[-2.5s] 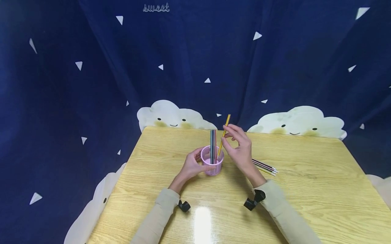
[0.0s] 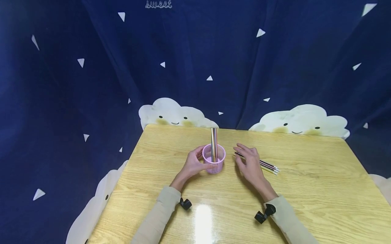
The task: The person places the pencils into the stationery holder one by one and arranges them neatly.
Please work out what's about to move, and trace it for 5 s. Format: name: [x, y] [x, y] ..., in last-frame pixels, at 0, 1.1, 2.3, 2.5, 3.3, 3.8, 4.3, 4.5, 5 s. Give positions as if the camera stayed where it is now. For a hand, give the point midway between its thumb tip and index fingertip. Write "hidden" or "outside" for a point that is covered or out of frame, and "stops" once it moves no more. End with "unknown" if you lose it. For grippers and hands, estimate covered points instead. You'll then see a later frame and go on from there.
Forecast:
yellow pencil: [256, 165] [254, 166] [251, 170] [250, 170] [244, 165] [243, 152] [237, 132] [228, 135] [220, 143]
right hand: [237, 152] [243, 165] [242, 168] [241, 168] [239, 162] [241, 149] [237, 131] [230, 133] [221, 141]

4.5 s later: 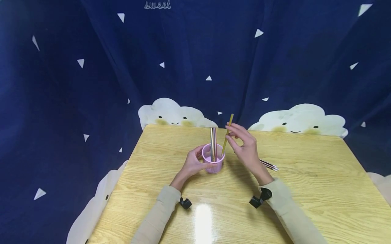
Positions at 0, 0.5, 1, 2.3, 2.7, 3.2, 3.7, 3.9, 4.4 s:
yellow pencil: [227, 135] [219, 143] [216, 145] [215, 145] [215, 145] [215, 145] hidden hidden hidden
black and white striped pencil: [256, 161] [256, 161] [256, 161] [256, 161] [255, 161] [253, 163] [252, 167] [251, 168] [249, 170]
right hand: [229, 133] [220, 140] [217, 143] [242, 160] [243, 163] [241, 164] stops

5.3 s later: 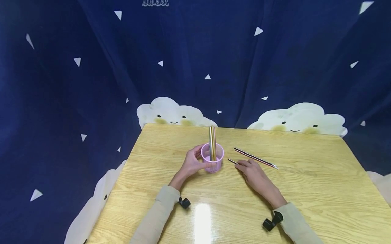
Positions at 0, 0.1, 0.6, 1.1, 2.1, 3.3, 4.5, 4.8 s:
black and white striped pencil: [248, 170] [248, 170] [248, 170] [243, 159] [230, 128] [218, 144] stops
right hand: [239, 166] [239, 167] [239, 167] [239, 154] [232, 123] [218, 139] [235, 150] [241, 156]

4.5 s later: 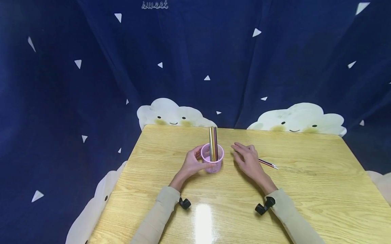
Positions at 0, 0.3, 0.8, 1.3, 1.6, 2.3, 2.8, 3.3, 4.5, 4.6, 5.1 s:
red striped pencil: [256, 159] [256, 159] [256, 160] [254, 163] [252, 168] [250, 169] [244, 162] [240, 152] [224, 134] [221, 138] [219, 141]
right hand: [235, 150] [241, 157] [243, 160] [242, 161] [242, 163] [241, 164] [238, 158] [239, 146] [226, 131] [223, 133] [220, 138]

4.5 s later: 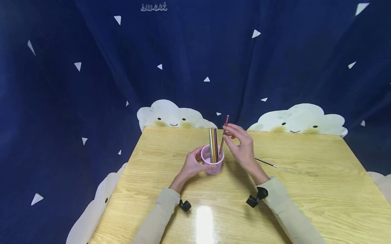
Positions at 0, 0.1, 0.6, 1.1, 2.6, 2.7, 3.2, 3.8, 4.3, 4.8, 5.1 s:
red striped pencil: [224, 136] [221, 139] [219, 142] [219, 143] [215, 146] stops
black and white striped pencil: [256, 159] [256, 159] [256, 159] [256, 159] [256, 159] [256, 159] [256, 159] [253, 163] [251, 165] [247, 161] [243, 162]
right hand: [226, 132] [223, 134] [220, 139] [219, 140] [230, 146] [233, 148] [242, 156] [244, 159] [244, 160] [240, 158] [238, 155]

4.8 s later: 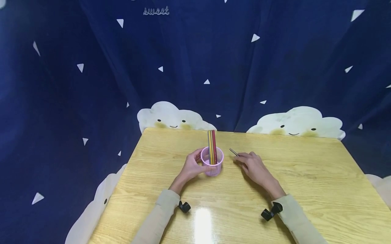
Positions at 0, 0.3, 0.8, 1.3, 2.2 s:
black and white striped pencil: [246, 163] [242, 163] [237, 150] [232, 137] [218, 144]
right hand: [239, 160] [237, 157] [235, 142] [233, 130] [219, 140]

